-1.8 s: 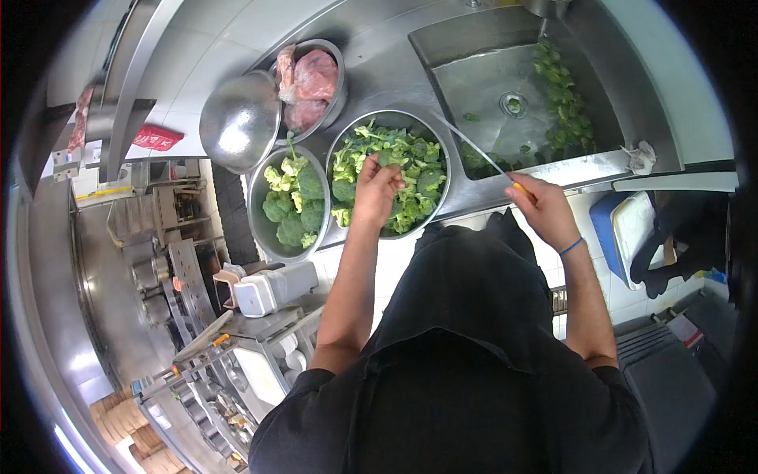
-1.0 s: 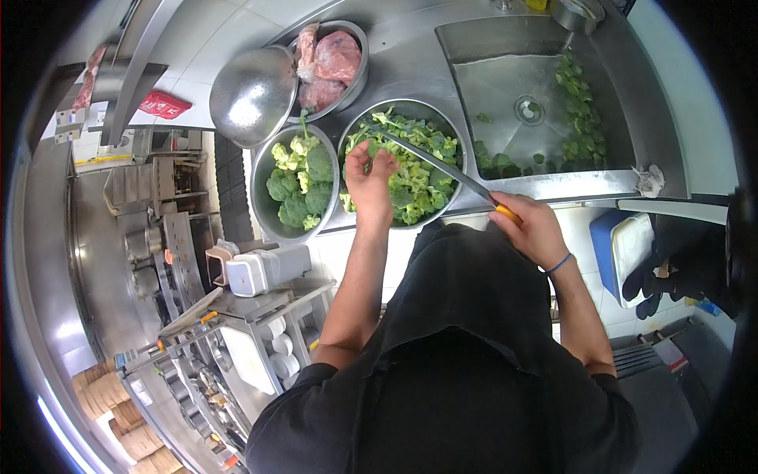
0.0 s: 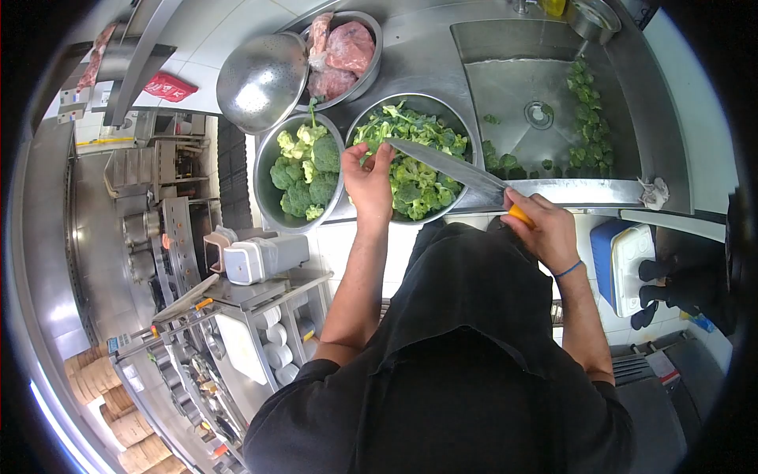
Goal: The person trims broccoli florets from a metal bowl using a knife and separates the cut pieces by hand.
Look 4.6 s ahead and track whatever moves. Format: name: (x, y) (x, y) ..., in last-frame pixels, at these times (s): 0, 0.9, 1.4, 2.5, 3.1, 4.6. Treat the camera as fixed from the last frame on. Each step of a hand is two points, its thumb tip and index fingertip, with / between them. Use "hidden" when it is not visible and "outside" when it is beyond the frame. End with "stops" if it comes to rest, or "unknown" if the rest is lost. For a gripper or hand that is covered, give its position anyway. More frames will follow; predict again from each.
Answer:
long knife with yellow handle: (469, 175) (477, 171) (466, 183) (465, 193) (478, 181) (472, 186)
broccoli floret: (368, 154) (397, 168) (389, 158) (388, 165) (395, 179) (413, 175)
left hand: (384, 147)/(369, 147) (410, 169)/(395, 166) (398, 164)/(383, 160) (393, 177)/(391, 171) (401, 174)/(390, 164) (398, 173)/(408, 167)
right hand: (506, 219)/(508, 190) (498, 204)/(503, 187) (504, 222)/(504, 202) (503, 229)/(504, 208) (505, 218)/(509, 199) (505, 226)/(505, 204)

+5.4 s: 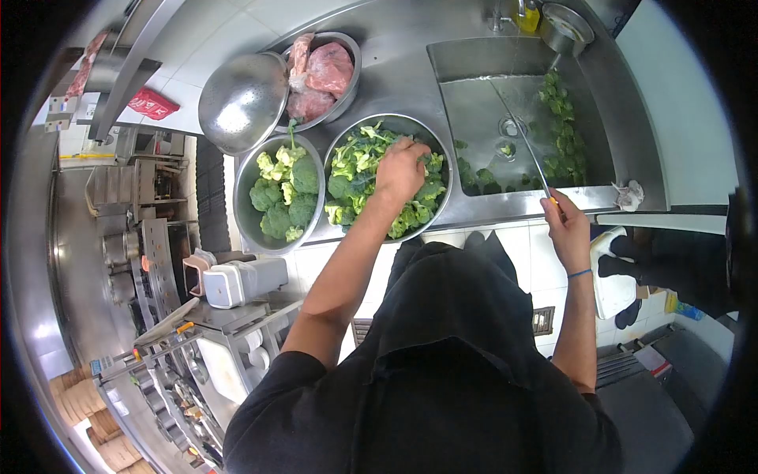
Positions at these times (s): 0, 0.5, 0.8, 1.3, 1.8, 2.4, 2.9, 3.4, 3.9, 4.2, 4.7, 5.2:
long knife with yellow handle: (533, 156) (499, 184) (466, 199) (462, 194) (457, 191) (446, 198) (442, 204) (449, 200) (451, 211) (454, 215) (454, 215) (449, 220)
broccoli floret: hidden (409, 143) (400, 146) (385, 154) (382, 158) (384, 180) (374, 184) (385, 191) stops
left hand: (420, 164)/(428, 143) (407, 145)/(404, 135) (385, 146)/(392, 149) (375, 146)/(378, 152) (374, 151)/(375, 149) (388, 181)/(385, 179) (383, 186)/(367, 179) (390, 195)/(381, 186) (385, 199)/(373, 189) stops
right hand: (542, 202)/(547, 194) (509, 220)/(515, 207) (485, 232)/(489, 216) (489, 234)/(492, 215) (492, 234)/(495, 212) (473, 232)/(477, 213) (479, 239)/(479, 219) (477, 233)/(480, 214) (485, 245)/(487, 225) (491, 250)/(492, 229) (488, 248)/(489, 226) (471, 243)/(472, 230)

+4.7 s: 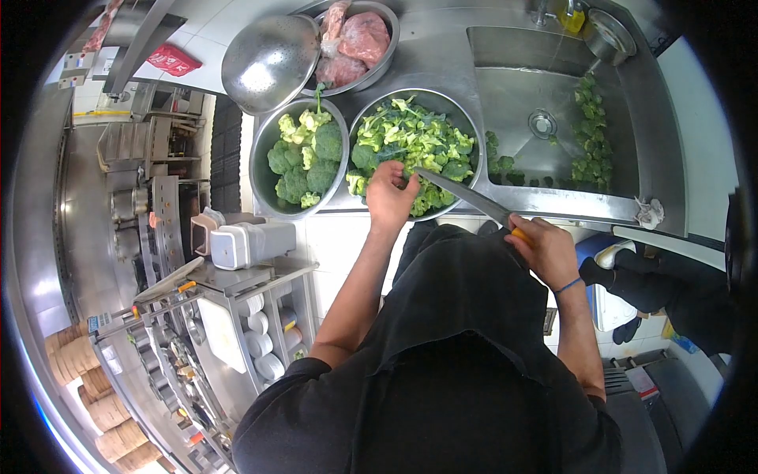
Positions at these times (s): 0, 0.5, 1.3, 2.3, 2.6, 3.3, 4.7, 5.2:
long knife with yellow handle: (481, 201) (475, 205) (463, 193) (505, 180) (541, 150) (529, 168) (467, 189) (455, 179)
broccoli floret: (406, 173) (409, 172) (394, 163) (390, 163) (504, 144) hidden hidden hidden
large broccoli floret: hidden hidden (455, 173) (455, 173) (456, 169) (457, 159) (399, 160) (408, 163)
left hand: (415, 176)/(399, 167) (416, 174)/(398, 167) (401, 168)/(393, 157) (399, 159)/(386, 158) (456, 141)/(456, 128) (463, 176)/(452, 158) (412, 165)/(398, 155) (409, 169)/(397, 156)
right hand: (510, 240)/(515, 218) (494, 233)/(497, 219) (497, 233)/(499, 216) (528, 218)/(524, 215) (557, 201)/(552, 196) (540, 206)/(540, 202) (490, 222)/(494, 204) (476, 207)/(481, 195)

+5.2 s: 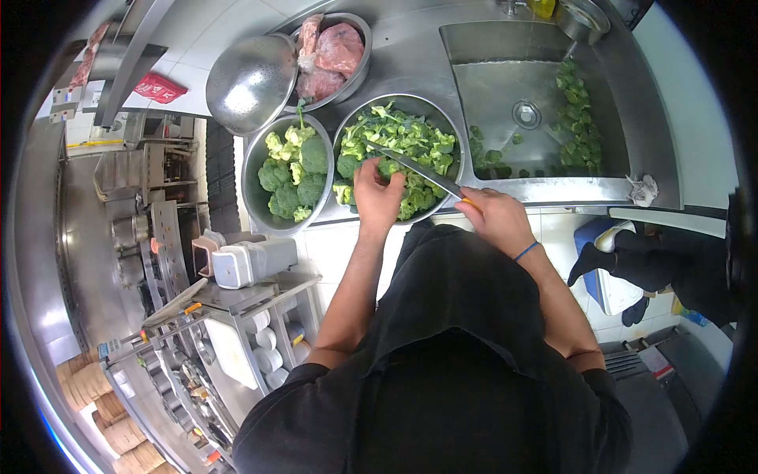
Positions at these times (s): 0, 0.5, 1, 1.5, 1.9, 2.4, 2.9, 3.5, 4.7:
long knife with yellow handle: (436, 179) (442, 170) (433, 181) (442, 182) (432, 186) (437, 167) (430, 180) (425, 180) (403, 161)
large broccoli floret: (390, 168) (394, 178) (394, 182) (391, 180) (388, 186) (413, 191) (375, 167) stops
left hand: (392, 174)/(379, 162) (379, 172)/(385, 167) (382, 168)/(392, 169) (378, 167)/(400, 166) (373, 165)/(406, 173) (395, 179)/(415, 182) (382, 169)/(372, 164) stops
right hand: (459, 205)/(464, 192) (476, 206)/(477, 185) (476, 218)/(476, 194) (488, 218)/(484, 194) (485, 224)/(479, 197) (466, 193)/(467, 178) (463, 208)/(471, 207) (458, 208)/(470, 211) (426, 178)/(430, 191)

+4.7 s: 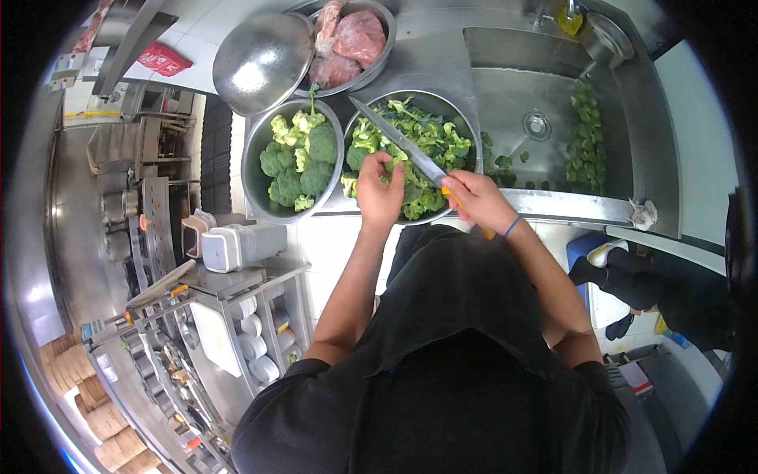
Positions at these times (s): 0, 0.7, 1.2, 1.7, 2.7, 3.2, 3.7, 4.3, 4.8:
long knife with yellow handle: (422, 161) (509, 137) (583, 145) (554, 152) (463, 179) (468, 180) (468, 181) (466, 182) (462, 197)
large broccoli floret: (392, 164) (478, 126) (521, 125) (521, 140) hidden hidden hidden hidden hidden
broccoli floret: hidden hidden (363, 162) (367, 164) (372, 133) (380, 140) (380, 143) (405, 169) (390, 172)
left hand: (401, 167)/(389, 160) (478, 140)/(468, 129) (524, 158)/(507, 114) (372, 171)/(369, 153) (380, 144)/(361, 130) (378, 138)/(381, 135) (376, 138)/(381, 136) (414, 173)/(402, 163) (397, 177)/(389, 162)
right hand: (443, 182)/(446, 195) (530, 181)/(524, 183) (587, 183)/(575, 188) (563, 190)/(554, 199) (501, 231)/(502, 202) (505, 231)/(506, 201) (507, 232)/(508, 203) (497, 222)/(496, 201) (495, 236)/(493, 215)

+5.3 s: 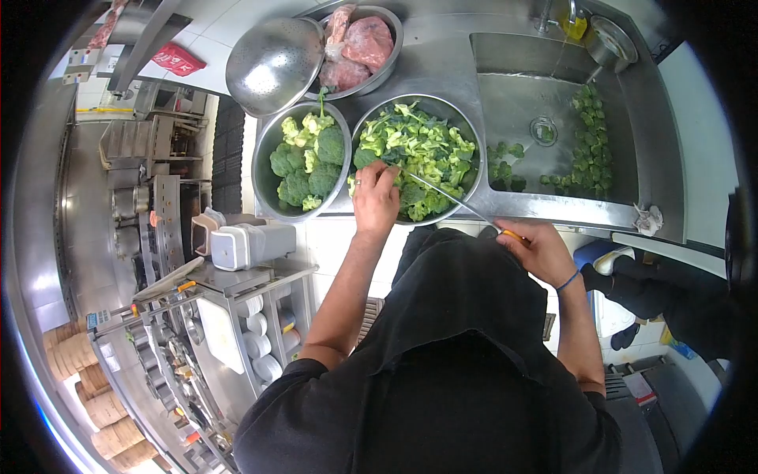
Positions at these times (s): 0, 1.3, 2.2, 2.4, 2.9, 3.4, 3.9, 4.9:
long knife with yellow handle: (471, 211) (560, 171) (523, 177) (511, 178) (466, 182) (463, 185) (465, 177) (477, 179)
broccoli floret: (392, 175) (504, 122) (512, 118) stops
small broccoli floret: hidden hidden (375, 149) (371, 149) (389, 146) (393, 151) (408, 159) (405, 162)
left hand: (388, 187)/(394, 170) (487, 151)/(478, 119) (378, 160)/(373, 142) (373, 155)/(364, 142) (381, 143)/(382, 139) (384, 140)/(387, 140) (413, 158)/(413, 155) (414, 169)/(414, 161)
right hand: (501, 240)/(499, 223) (568, 207)/(572, 193) (538, 212)/(543, 198) (530, 217)/(535, 202) (497, 226)/(500, 206) (498, 230)/(500, 209) (492, 220)/(497, 197) (503, 219)/(506, 200)

